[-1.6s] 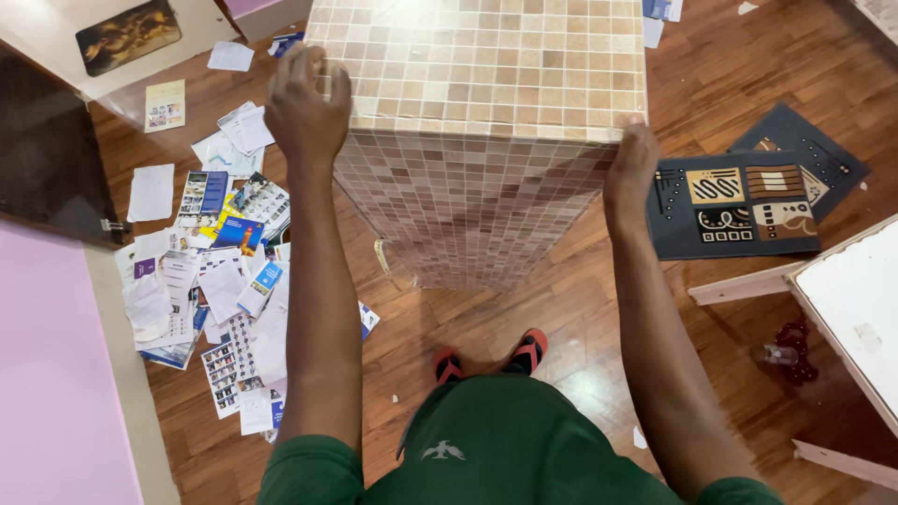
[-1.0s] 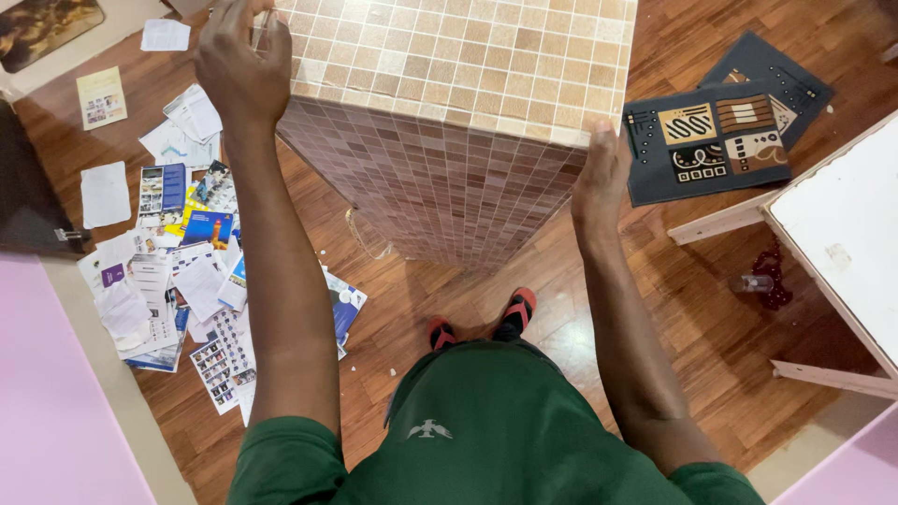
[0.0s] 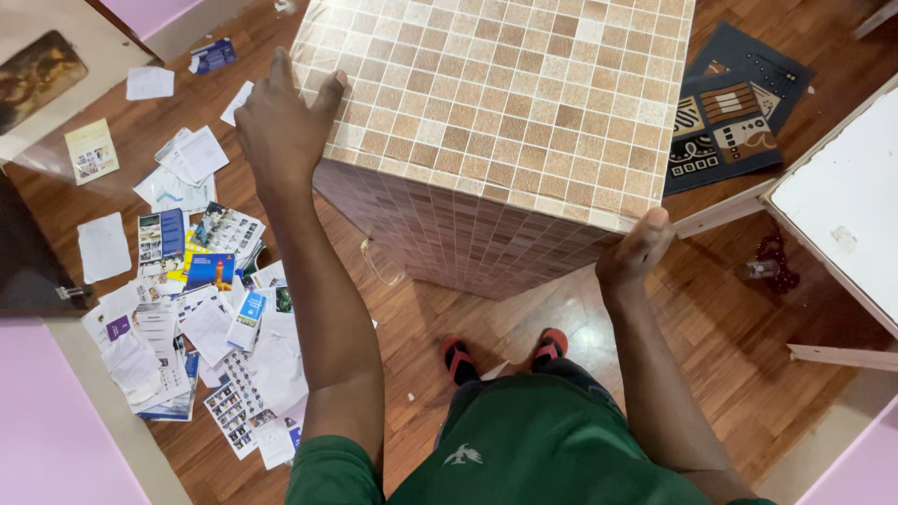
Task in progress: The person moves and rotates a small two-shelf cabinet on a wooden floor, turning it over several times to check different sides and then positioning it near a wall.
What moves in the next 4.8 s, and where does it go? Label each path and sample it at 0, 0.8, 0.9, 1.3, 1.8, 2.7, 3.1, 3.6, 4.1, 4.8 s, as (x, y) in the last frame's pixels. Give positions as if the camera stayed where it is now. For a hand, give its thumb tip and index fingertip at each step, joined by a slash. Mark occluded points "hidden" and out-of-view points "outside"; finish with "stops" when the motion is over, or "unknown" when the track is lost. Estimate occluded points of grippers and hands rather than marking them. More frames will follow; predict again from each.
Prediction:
tile-patterned cabinet: (491, 147) (557, 91) (560, 90) (555, 98) (551, 117) (600, 143) (581, 117) (601, 103) (593, 127) (586, 161)
left hand: (345, 75)/(270, 48) (458, 154)/(375, 123) (450, 139)/(374, 107) (461, 115)/(412, 81) (437, 88)/(402, 67) (446, 138)/(419, 101) (454, 145)/(419, 103) (456, 103)/(398, 67) (422, 77)/(354, 57) (429, 98)/(355, 81)
right hand: (660, 221)/(625, 233) (844, 105)/(791, 60) (840, 105)/(784, 58) (794, 109)/(748, 74) (775, 79)/(732, 63) (796, 226)/(751, 201) (775, 207)/(766, 165) (780, 190)/(742, 184) (744, 201)/(707, 208) (765, 196)/(727, 207)

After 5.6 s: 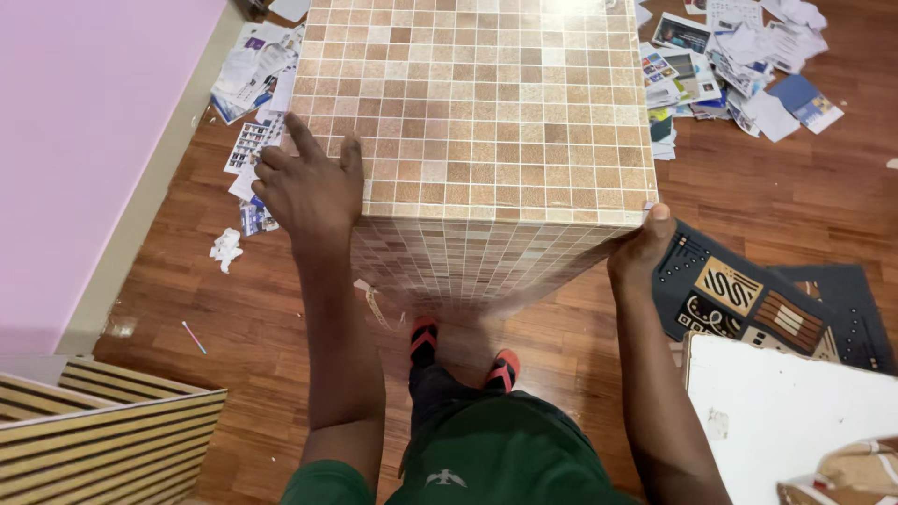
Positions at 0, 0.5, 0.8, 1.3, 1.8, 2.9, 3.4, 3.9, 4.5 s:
tile-patterned cabinet: (477, 147) (493, 159) (485, 160) (519, 162) (480, 189) (535, 186) stops
left hand: (350, 139)/(280, 114) (385, 175)/(342, 157) (361, 215)/(368, 207) (411, 283)/(410, 279) (307, 254)/(315, 253) (451, 238)/(429, 204) (418, 404)/(404, 397) (395, 388)/(375, 385) (357, 312)/(344, 313)
right hand: (669, 214)/(626, 211) (679, 226)/(638, 208) (682, 231)/(644, 229) (744, 279)/(696, 274) (648, 330)/(621, 314) (666, 249)/(695, 225) (457, 292)/(453, 289) (373, 268)/(367, 265) (354, 227)/(347, 228)

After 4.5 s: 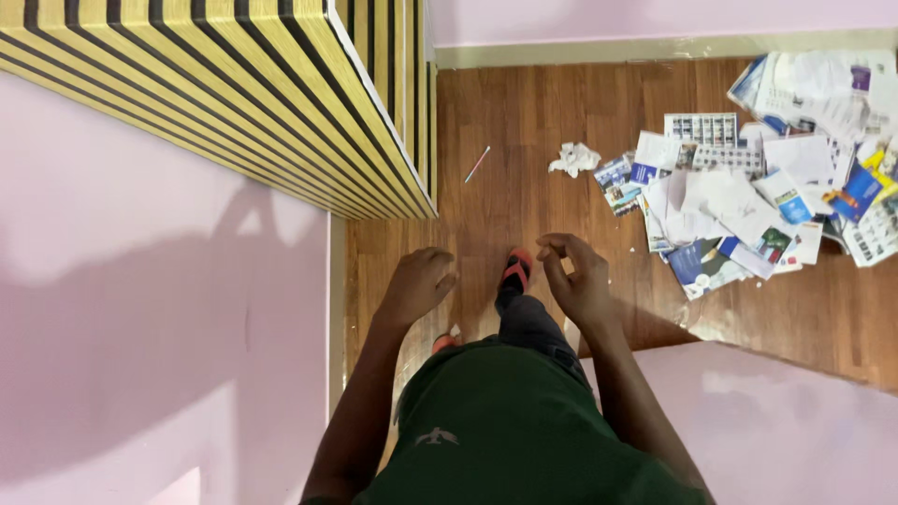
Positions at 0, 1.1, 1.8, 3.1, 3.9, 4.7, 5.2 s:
yellow and black striped shelf cabinet: (281, 91) (253, 44) (311, 67) (342, 63) (319, 33) (332, 31) (359, 53)
left hand: (453, 272)/(450, 255) (406, 90)/(399, 78) (520, 40)/(438, 17) outside outside outside outside
right hand: (549, 249)/(545, 239) outside outside outside outside outside outside

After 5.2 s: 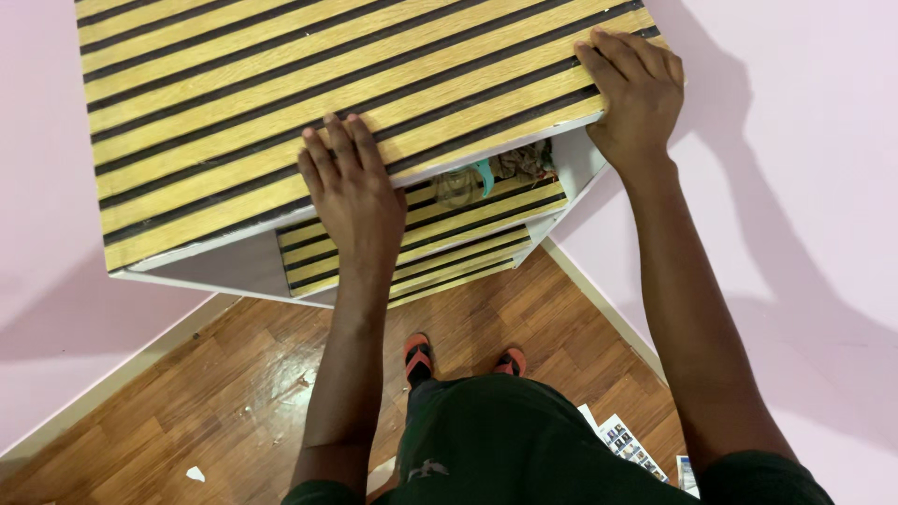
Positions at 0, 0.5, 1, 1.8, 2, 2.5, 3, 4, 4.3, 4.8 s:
yellow and black striped shelf cabinet: (358, 140) (371, 142) (385, 129) (405, 110) (399, 99) (387, 93) (376, 112) (384, 134) (392, 134) (410, 156)
left hand: (371, 166)/(347, 116) (372, 183)/(344, 130) (373, 166)/(361, 126) (386, 156)/(385, 112) (397, 158)/(382, 102) (355, 166)/(362, 97) (367, 182)/(367, 125) (358, 198)/(366, 145) (352, 202)/(362, 152) (351, 193)/(367, 159)
right hand: (602, 99)/(585, 52) (617, 86)/(587, 31) (622, 99)/(596, 40) (640, 119)/(621, 59) (632, 115)/(621, 55) (628, 110)/(622, 66) (608, 91)/(617, 49) (661, 150)/(643, 97) (655, 211)/(645, 154) (648, 207)/(658, 176)

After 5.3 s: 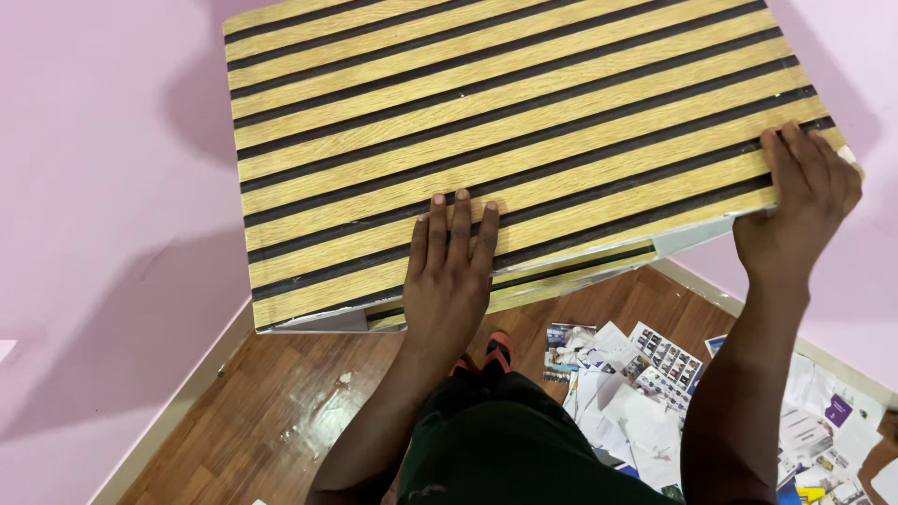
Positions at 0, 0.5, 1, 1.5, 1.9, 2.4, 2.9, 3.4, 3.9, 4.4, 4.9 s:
yellow and black striped shelf cabinet: (526, 154) (492, 159) (424, 166) (428, 162) (363, 163) (312, 138) (335, 114) (356, 101) (353, 133) (341, 131) (375, 138)
left hand: (478, 242)/(488, 199) (446, 288)/(447, 237) (311, 295)/(333, 262) (312, 243)/(325, 243) (254, 257)/(278, 248) (235, 141)/(262, 147) (249, 151)/(286, 146) (249, 137)/(294, 140) (262, 93)/(309, 103) (267, 80)/(313, 80) (336, 78)/(357, 63)
right hand: (763, 193)/(768, 147) (601, 249)/(639, 190) (372, 305)/(403, 246) (340, 291)/(368, 241) (285, 263)/(328, 230) (262, 229)/(306, 223) (274, 208)/(311, 204) (272, 192)/(307, 205) (283, 190)/(321, 198) (280, 171)/(320, 171) (299, 158)/(335, 135)

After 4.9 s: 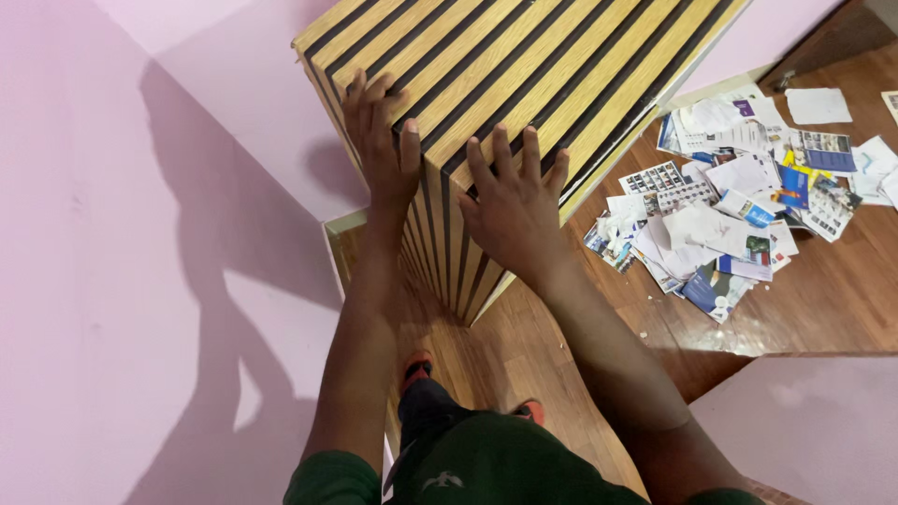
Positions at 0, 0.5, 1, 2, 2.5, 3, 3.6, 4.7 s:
yellow and black striped shelf cabinet: (505, 105) (488, 94) (499, 72) (513, 95) (496, 86) (484, 66) (492, 92) (493, 100)
left hand: (406, 120)/(405, 95) (433, 162)/(356, 151) (438, 156)/(360, 121) (336, 74)/(315, 41) (369, 203)/(367, 178) (366, 194)/(362, 181) (379, 186)/(366, 182) (351, 187)/(363, 175)
right hand: (459, 197)/(475, 141) (464, 215)/(473, 158) (452, 200)/(466, 147) (361, 173)/(361, 121) (364, 190)/(371, 128) (346, 176)/(359, 118) (341, 175)/(355, 118) (328, 162)/(357, 113)

